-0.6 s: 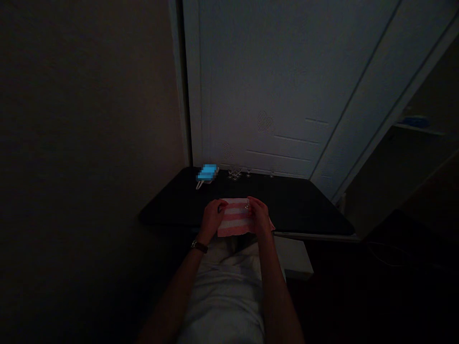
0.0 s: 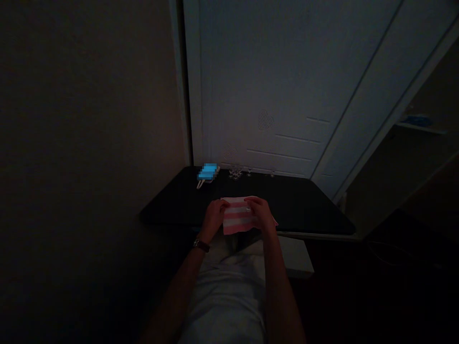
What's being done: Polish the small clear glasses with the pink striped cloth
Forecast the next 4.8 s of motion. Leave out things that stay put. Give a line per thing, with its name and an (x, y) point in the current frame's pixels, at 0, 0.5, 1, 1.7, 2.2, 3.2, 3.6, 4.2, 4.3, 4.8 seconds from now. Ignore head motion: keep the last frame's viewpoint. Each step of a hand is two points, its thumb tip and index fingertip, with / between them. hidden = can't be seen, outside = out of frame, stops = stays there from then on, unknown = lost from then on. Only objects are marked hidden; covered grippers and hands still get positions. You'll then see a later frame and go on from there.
small clear glass: (247, 208) (241, 207) (261, 207) (259, 208) (254, 208) (238, 211) (254, 209) (259, 205) (253, 207) (244, 209)
right hand: (250, 203)/(244, 201) (243, 201)/(237, 199) (265, 200)/(262, 198) (263, 201)/(259, 198) (257, 202)/(253, 199) (241, 203)/(236, 201) (254, 200)/(249, 198) (262, 201)/(259, 198) (255, 201)/(251, 198) (248, 202)/(243, 199)

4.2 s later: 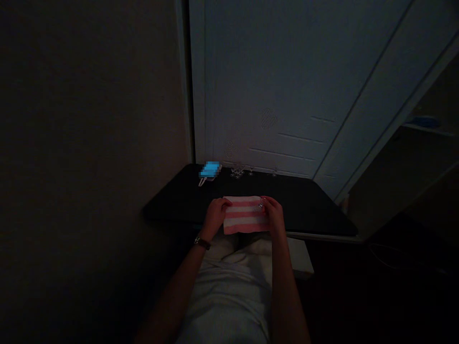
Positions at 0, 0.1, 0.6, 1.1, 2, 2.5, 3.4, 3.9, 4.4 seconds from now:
small clear glass: (261, 204) (255, 206) (246, 208) (245, 207) (244, 207) (252, 207) (264, 207) (255, 208) hidden
right hand: (264, 200)/(261, 198) (257, 200)/(253, 197) (250, 201)/(245, 198) (247, 199)/(243, 195) (246, 201)/(243, 197) unknown

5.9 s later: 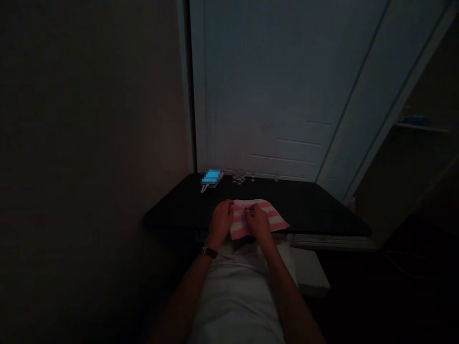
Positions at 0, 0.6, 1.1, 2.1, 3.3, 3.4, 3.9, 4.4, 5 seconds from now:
small clear glass: (245, 210) (242, 210) (239, 210) (235, 209) (241, 208) stops

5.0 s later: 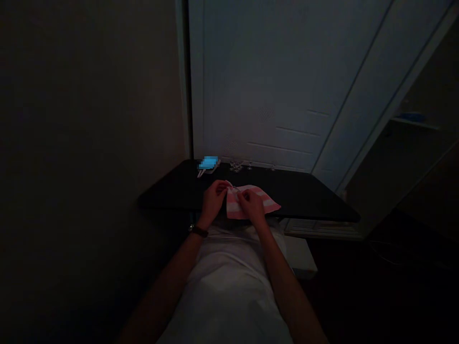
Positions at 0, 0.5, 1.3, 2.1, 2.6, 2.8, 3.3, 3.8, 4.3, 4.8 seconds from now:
left hand: (228, 190)/(229, 185) (231, 194)/(233, 186) (230, 192)/(232, 186) (228, 190)/(230, 187) (231, 189)/(232, 187) (231, 192)/(232, 188) (234, 193)/(233, 190) (229, 193)/(230, 184) (234, 194)/(236, 190) (234, 197)/(236, 194)
right hand: (239, 193)/(240, 199) (239, 193)/(240, 200) (239, 194)/(240, 199) (241, 194)/(241, 196) (240, 194)/(241, 197) (241, 194)/(241, 197) (242, 198)/(241, 196) (242, 199)/(240, 196) (242, 198)/(240, 196) (250, 195)/(249, 188)

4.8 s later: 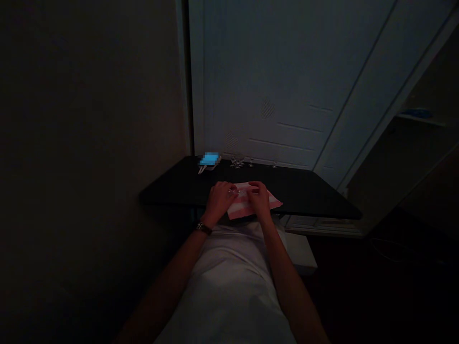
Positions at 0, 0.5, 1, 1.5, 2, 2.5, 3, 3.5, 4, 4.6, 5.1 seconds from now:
right hand: (251, 192)/(250, 184) (261, 194)/(259, 195) (257, 194)/(258, 194) (256, 193)/(251, 192) (255, 195)/(250, 193) (256, 191)/(253, 190) (249, 190)/(245, 188) stops

